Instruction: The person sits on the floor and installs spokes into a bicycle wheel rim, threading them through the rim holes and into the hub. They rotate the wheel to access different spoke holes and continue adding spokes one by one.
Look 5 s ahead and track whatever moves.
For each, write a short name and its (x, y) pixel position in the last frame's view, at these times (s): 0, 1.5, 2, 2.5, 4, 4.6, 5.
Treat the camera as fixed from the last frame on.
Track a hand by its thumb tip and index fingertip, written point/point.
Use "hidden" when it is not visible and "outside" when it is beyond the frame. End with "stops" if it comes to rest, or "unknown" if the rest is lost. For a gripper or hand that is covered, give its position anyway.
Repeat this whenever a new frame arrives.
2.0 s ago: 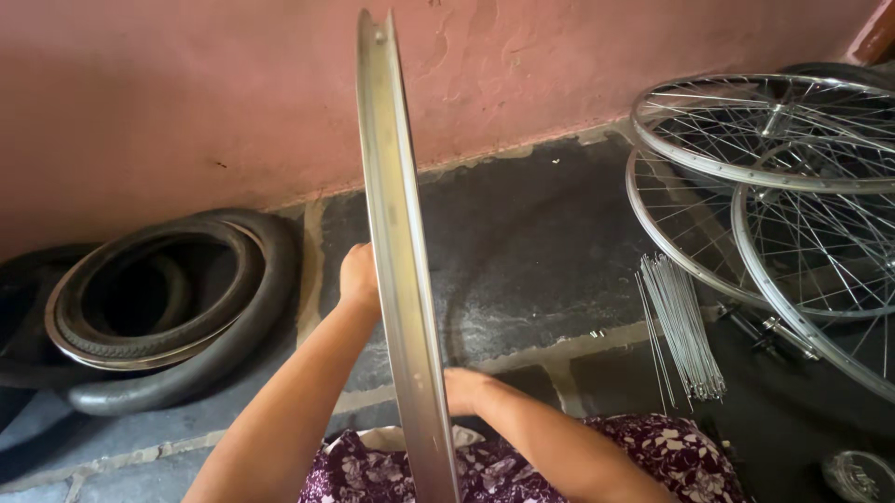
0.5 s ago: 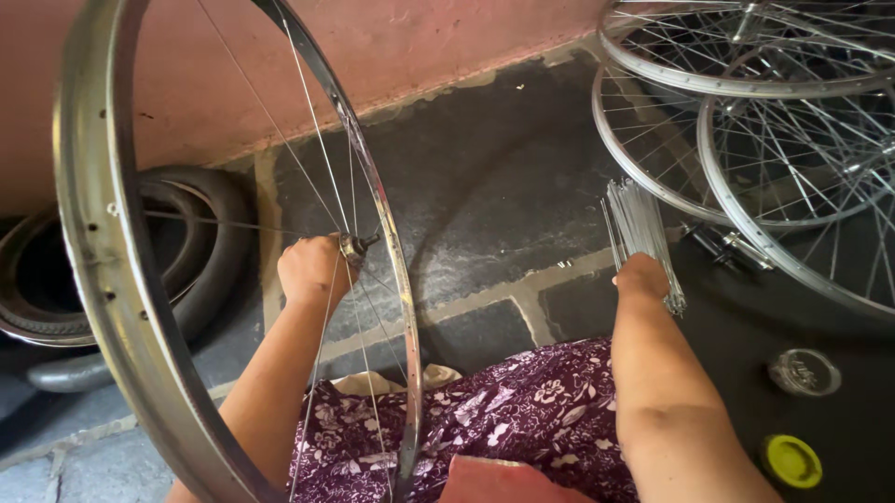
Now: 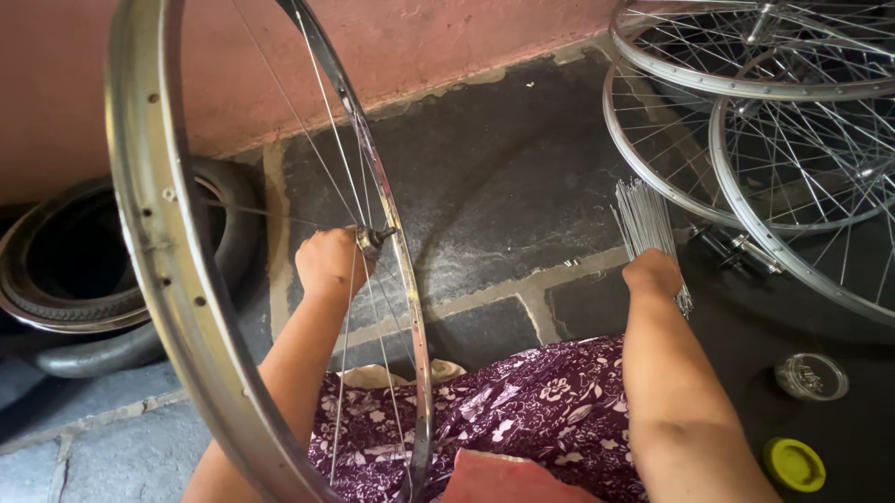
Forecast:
partly laced bicycle wheel: (319, 240) (340, 257) (340, 255) (338, 255) (364, 246) stops
thin metal spoke: (652, 245) hidden (422, 292) (426, 288) (294, 311) (287, 315) (452, 217)
left hand: (357, 247)/(357, 244) (376, 253)/(369, 243) (371, 250)/(370, 243) (381, 309)/(346, 289) (198, 360)/(203, 357) (241, 328)/(253, 323) (313, 273)/(309, 257)
right hand: (635, 265)/(646, 260) (416, 269)/(418, 235) (397, 248)/(386, 230) (400, 241)/(391, 231) stops

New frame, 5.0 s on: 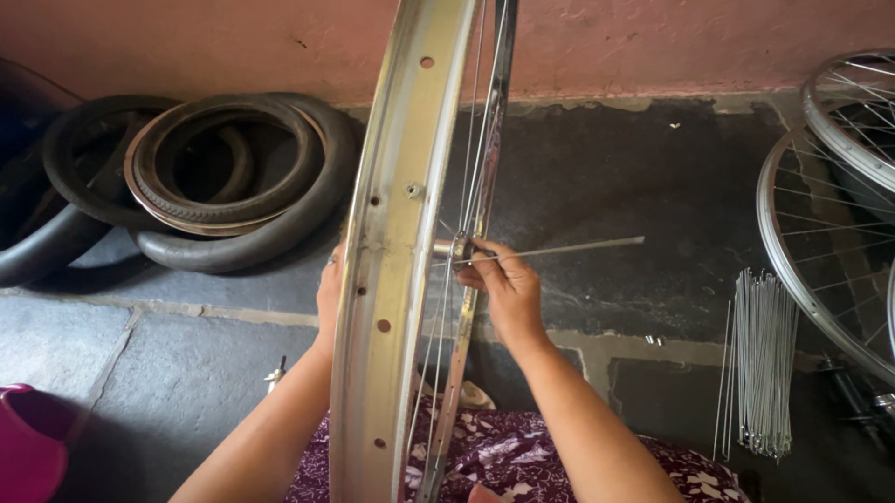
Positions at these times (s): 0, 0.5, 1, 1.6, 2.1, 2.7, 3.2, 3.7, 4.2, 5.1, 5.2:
partly laced bicycle wheel: (431, 249) (431, 244) (392, 247) (415, 254) (397, 249) (386, 274) (402, 273) (363, 338) (336, 345) (428, 397) (440, 389)
thin metal spoke: (538, 251) (542, 295) (567, 286) (559, 388) (371, 230) hidden hidden (385, 240) (362, 275) (359, 400) (369, 395)
left hand: (376, 259)/(379, 241) (433, 286)/(447, 241) (418, 268)/(430, 239) (441, 269)/(454, 243) (422, 266)/(424, 259) (414, 255)/(428, 245) (207, 331)/(117, 182) outside/(209, 406) outside/(154, 442) outside/(284, 496) outside/(291, 489)
right hand: (479, 258)/(473, 242) (478, 258)/(473, 238) (538, 275)/(541, 280) (509, 340)/(519, 350) (405, 284)/(389, 254) (382, 244)/(409, 227) (399, 217)/(380, 212) (400, 244)/(386, 264) (383, 292)/(375, 297) (359, 367)/(352, 365) (367, 368)/(361, 360)

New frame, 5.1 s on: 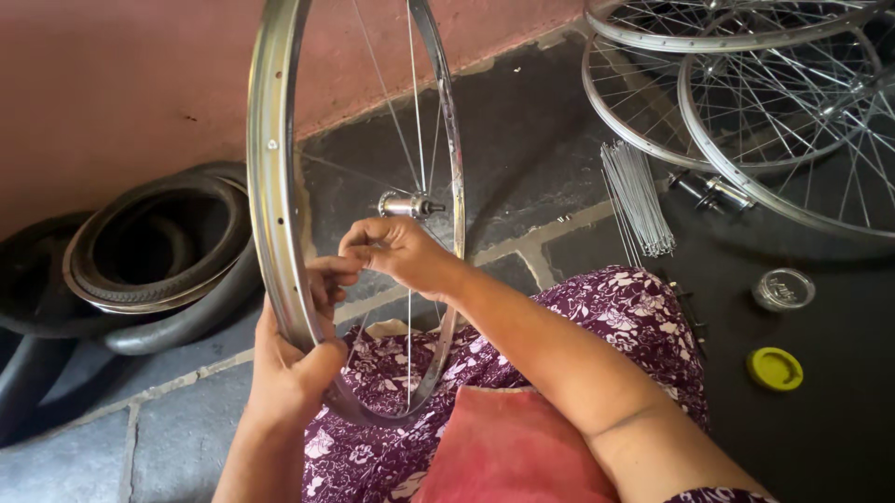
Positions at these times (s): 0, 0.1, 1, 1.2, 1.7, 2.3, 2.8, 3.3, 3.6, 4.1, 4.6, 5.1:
partly laced bicycle wheel: (380, 205) (385, 199) (373, 175) (371, 178) (377, 177) (387, 169) (383, 172) (376, 171) (366, 190) (336, 217) (351, 213) (352, 226)
thin metal spoke: (350, 253) (354, 246) (358, 232) (357, 234) (359, 230) (366, 221) (361, 226) (356, 226) (353, 246) (353, 244) (353, 241) (363, 243)
left hand: (337, 344)/(325, 290) (340, 342)/(328, 285) (309, 342)/(294, 298) (303, 345)/(290, 303) (321, 344)/(309, 301) (328, 340)/(317, 291) (322, 344)/(319, 300) (323, 337)/(323, 286) (346, 362)/(339, 287) (395, 322)/(375, 277) (384, 273)/(402, 252) (424, 278)/(431, 264)
right hand: (344, 255)/(339, 256) (349, 252)/(343, 250) (569, 190)/(573, 199) (571, 196)/(572, 203) (439, 227)/(440, 215) (428, 238)/(423, 205) (427, 241)/(418, 197) (436, 234)/(425, 198) (451, 254)/(449, 256) (424, 426)/(420, 416) (447, 401)/(443, 390) (464, 419)/(458, 409)

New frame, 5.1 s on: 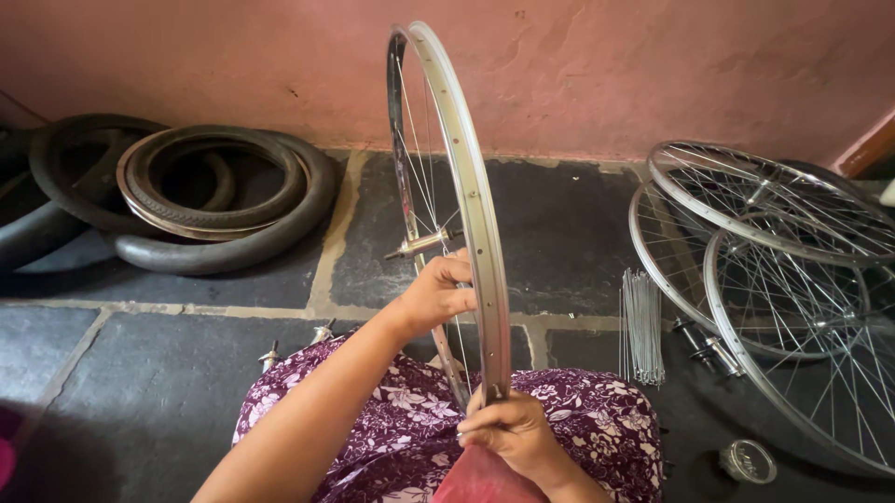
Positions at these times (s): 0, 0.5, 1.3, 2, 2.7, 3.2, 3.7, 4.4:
partly laced bicycle wheel: (445, 238) (436, 242) (443, 242) (442, 240) (441, 239) (437, 240) (430, 241) (423, 241)
thin metal spoke: (447, 254) (436, 265) (431, 264) (434, 259) (434, 257) (433, 257) (429, 257) (426, 264)
small metal spoke nipple: hidden hidden (531, 323) (501, 294) (495, 289) (490, 289) (485, 294) (484, 299)
right hand: (465, 440)/(463, 430) (468, 445)/(463, 432) (546, 332)/(546, 319) (507, 299)/(507, 286) (503, 302)/(500, 288) (494, 304)/(492, 290) (496, 311)/(486, 293) (499, 322)/(487, 300)

